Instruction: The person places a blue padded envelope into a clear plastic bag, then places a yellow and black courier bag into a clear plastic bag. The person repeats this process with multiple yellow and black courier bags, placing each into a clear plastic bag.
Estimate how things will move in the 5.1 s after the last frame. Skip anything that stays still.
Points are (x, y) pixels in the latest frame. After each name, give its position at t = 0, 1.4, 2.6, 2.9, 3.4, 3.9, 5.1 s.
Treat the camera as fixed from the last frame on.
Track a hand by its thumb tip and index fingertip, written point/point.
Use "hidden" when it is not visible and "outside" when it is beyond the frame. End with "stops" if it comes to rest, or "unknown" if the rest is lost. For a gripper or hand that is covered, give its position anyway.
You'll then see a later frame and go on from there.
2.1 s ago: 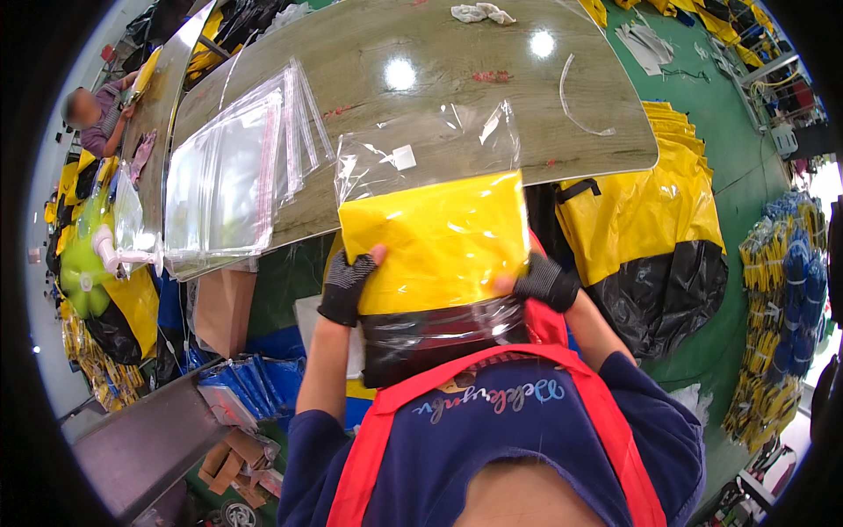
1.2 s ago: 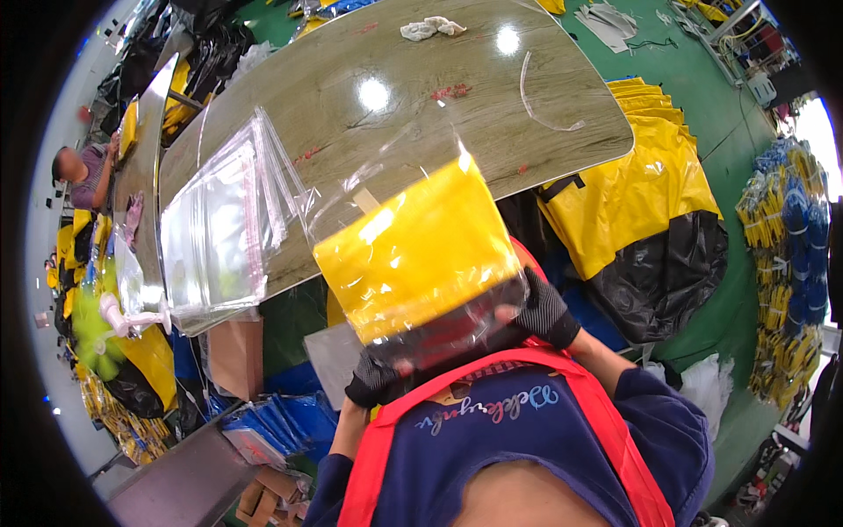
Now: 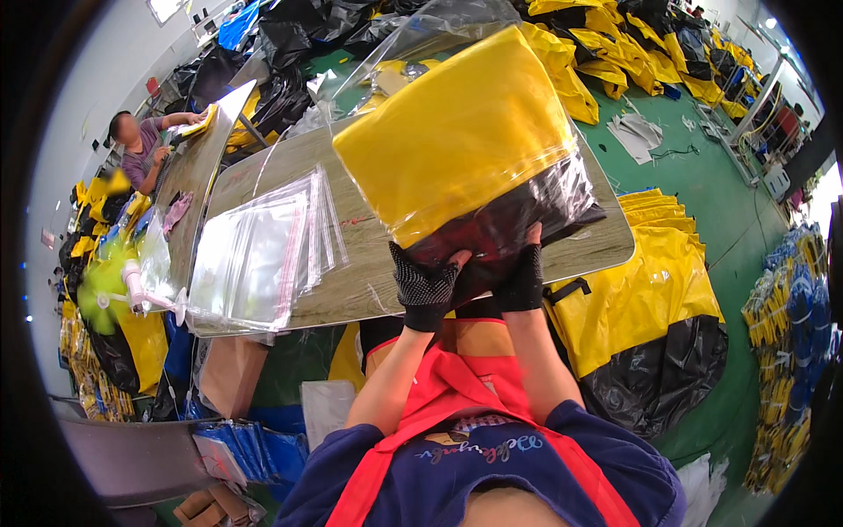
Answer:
yellow and black courier bag: (464, 161) (447, 236) (435, 351) (450, 337) (445, 337) (439, 329) (399, 77)
clear plastic bag: (450, 132) (446, 242) (433, 315) (447, 306) (444, 307) (435, 297) (395, 76)
yellow and black courier bag: (641, 310) (641, 310) (641, 310) (641, 310) (641, 310) (641, 310) (659, 307)
thin adhesive backing strip: hidden hidden hidden hidden (422, 227) (492, 217) (482, 268)
left hand: (470, 254)/(404, 225) (317, 217)/(344, 184) (282, 215)/(321, 234) (355, 220)/(376, 228) (367, 235)/(381, 231) (339, 229)/(357, 232) (311, 143)/(344, 154)
right hand: (538, 219)/(515, 202) (553, 174)/(542, 170) (550, 186)/(551, 195) (506, 204)/(512, 198) (391, 204)/(395, 198) (485, 186)/(475, 201) (616, 278)/(620, 273)

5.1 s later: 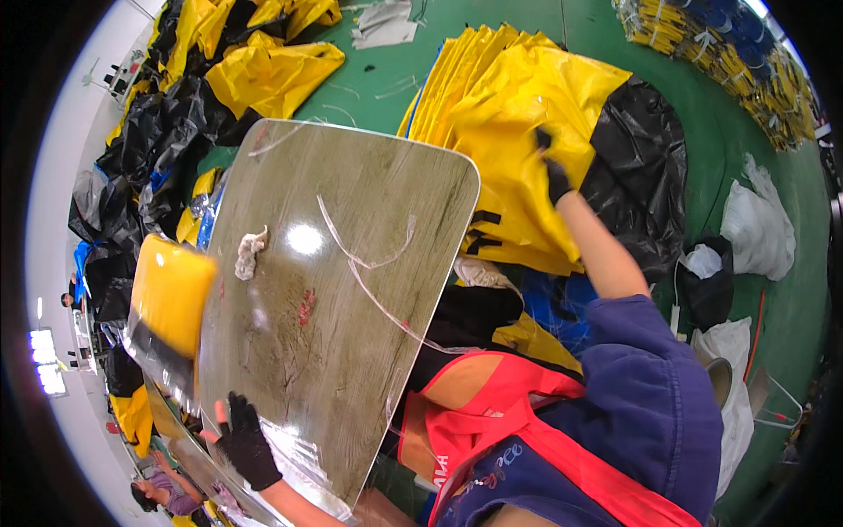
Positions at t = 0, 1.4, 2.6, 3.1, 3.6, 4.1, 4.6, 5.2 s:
yellow and black courier bag: (564, 158) (362, 375) (362, 343) (330, 330) (390, 370) (382, 400) (398, 406) (420, 408)
left hand: (205, 427)/(222, 397) (350, 391)/(320, 371) (409, 347)/(371, 316) (378, 352)/(344, 313) (323, 367)/(298, 339) (333, 403)/(313, 387) (314, 465)/(286, 451) (333, 470)/(303, 462)
right hand: (495, 177)/(495, 164) (371, 203)/(381, 186) (298, 171)/(287, 142) (195, 122)/(199, 104) (514, 310)/(489, 293) (420, 299)/(371, 269) (410, 290)/(370, 255) (444, 310)/(384, 276)

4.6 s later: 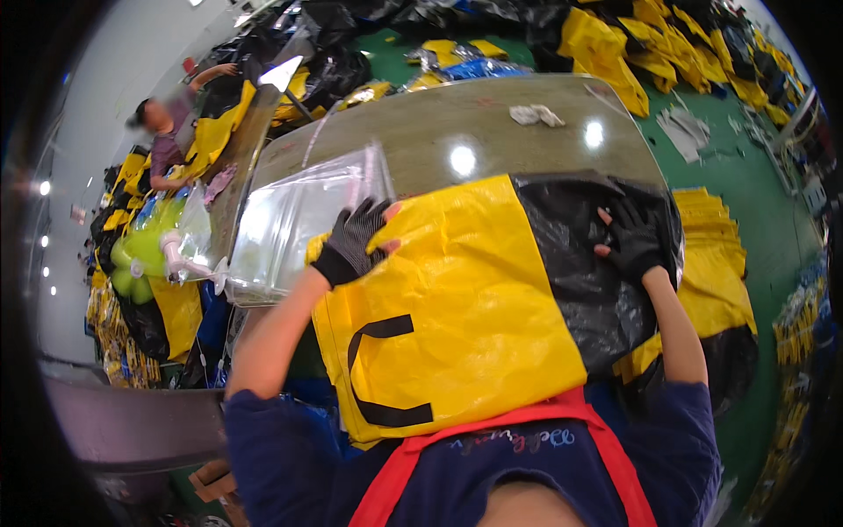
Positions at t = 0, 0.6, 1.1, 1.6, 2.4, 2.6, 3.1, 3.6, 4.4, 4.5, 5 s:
yellow and black courier bag: (494, 292) (519, 308) (517, 289) (501, 258) (480, 286) (503, 271) (477, 258) (450, 270) (452, 260) (448, 257) (459, 264)
left hand: (369, 246)/(367, 212) (361, 270)/(348, 237) (524, 301)/(548, 264) (513, 300)/(534, 271) (528, 237)/(544, 199) (561, 253)/(577, 208) (448, 304)/(469, 266) (289, 335)/(305, 315) (317, 237)/(313, 242) (301, 243)/(307, 245) (252, 316)/(250, 318)
right hand: (596, 250)/(601, 210) (622, 274)/(626, 223) (597, 334)/(584, 324) (587, 234)/(586, 219) (597, 311)/(594, 305) (603, 313)/(594, 299) (558, 207)/(569, 208) (570, 202)/(590, 211) stops

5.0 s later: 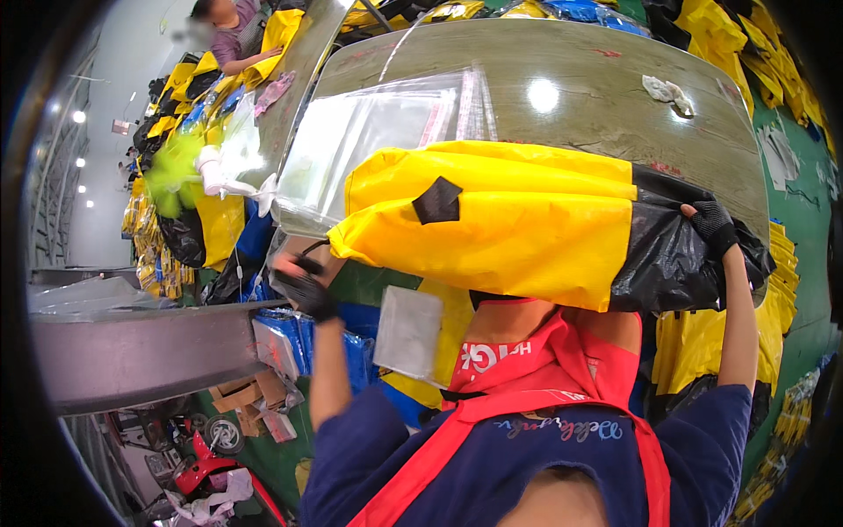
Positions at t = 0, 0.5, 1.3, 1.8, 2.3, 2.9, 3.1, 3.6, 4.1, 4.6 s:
yellow and black courier bag: (547, 227) (540, 225) (574, 231) (576, 233) (611, 233) (575, 227) (555, 234) (539, 238) (608, 230) (632, 248)
left hand: (302, 252)/(299, 253) (316, 254)/(313, 235) (419, 186)/(397, 149) (439, 173)/(432, 162) (644, 239)/(655, 195) (674, 253)/(681, 207) (569, 225)/(587, 194) (390, 259)/(411, 242) (664, 229)/(649, 181) (649, 226)/(658, 187)
right hand: (682, 204)/(691, 215) (678, 199)/(688, 213) (676, 205)/(685, 214) (668, 202)/(681, 202) (733, 253)/(740, 228) (657, 259)/(667, 234) (603, 276)/(600, 237) (517, 239)/(531, 205) (547, 275)/(548, 249) (648, 281)/(663, 246)

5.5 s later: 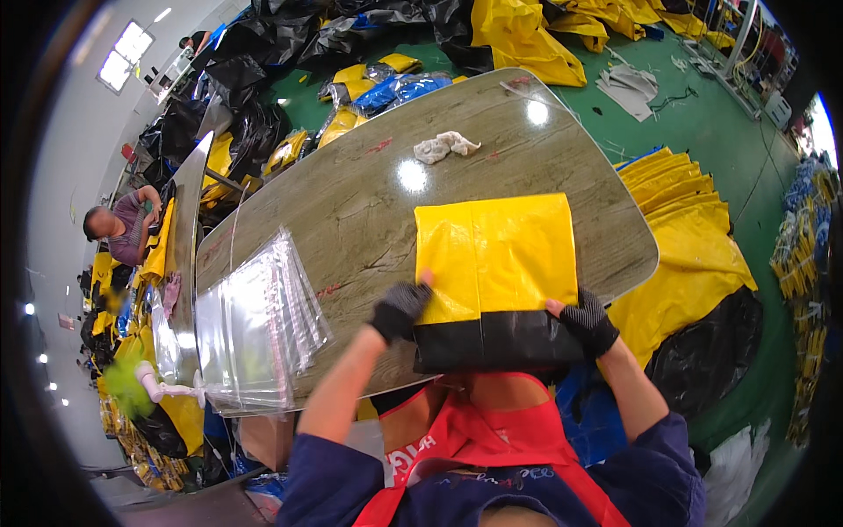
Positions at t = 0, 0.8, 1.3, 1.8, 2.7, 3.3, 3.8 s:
yellow and black courier bag: (497, 279) (508, 271) (505, 320) (414, 412) (410, 428) (423, 423) (427, 424)
clear plastic bag: (253, 332) (255, 348) (322, 310) (344, 317) (379, 287) (390, 295) (396, 294)
left hand: (430, 276)/(418, 301) (268, 337)/(263, 323) (392, 345)/(380, 314) (378, 387)/(383, 359) (351, 417)/(349, 398) (365, 415)/(365, 401) (377, 430)/(373, 404)
right hand: (549, 304)/(544, 291) (571, 288)/(561, 279) (574, 312)/(567, 288) (478, 421)/(472, 397) (464, 360)/(468, 358) (471, 370)/(474, 368) (502, 366)/(486, 365)

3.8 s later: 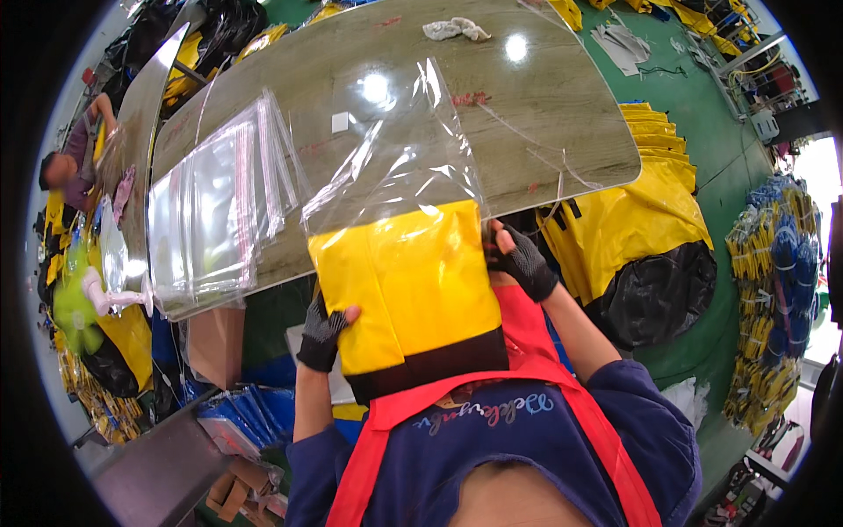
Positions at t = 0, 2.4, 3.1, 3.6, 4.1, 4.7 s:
yellow and black courier bag: (411, 298) (443, 155) (515, 89) (489, 68) (491, 41) (498, 89)
clear plastic bag: (389, 155) (426, 147) (522, 28) outside outside (488, 55)
left hand: (353, 306)/(347, 279) (463, 271)/(464, 260) (431, 112)/(392, 91) (497, 229)/(487, 202) (466, 181)/(443, 172) (484, 227)/(462, 156)
right hand: (498, 233)/(478, 234) (514, 200)/(530, 140) (608, 157)/(593, 136) (598, 150)/(559, 114) (575, 145)/(529, 111) (552, 160)/(555, 133)

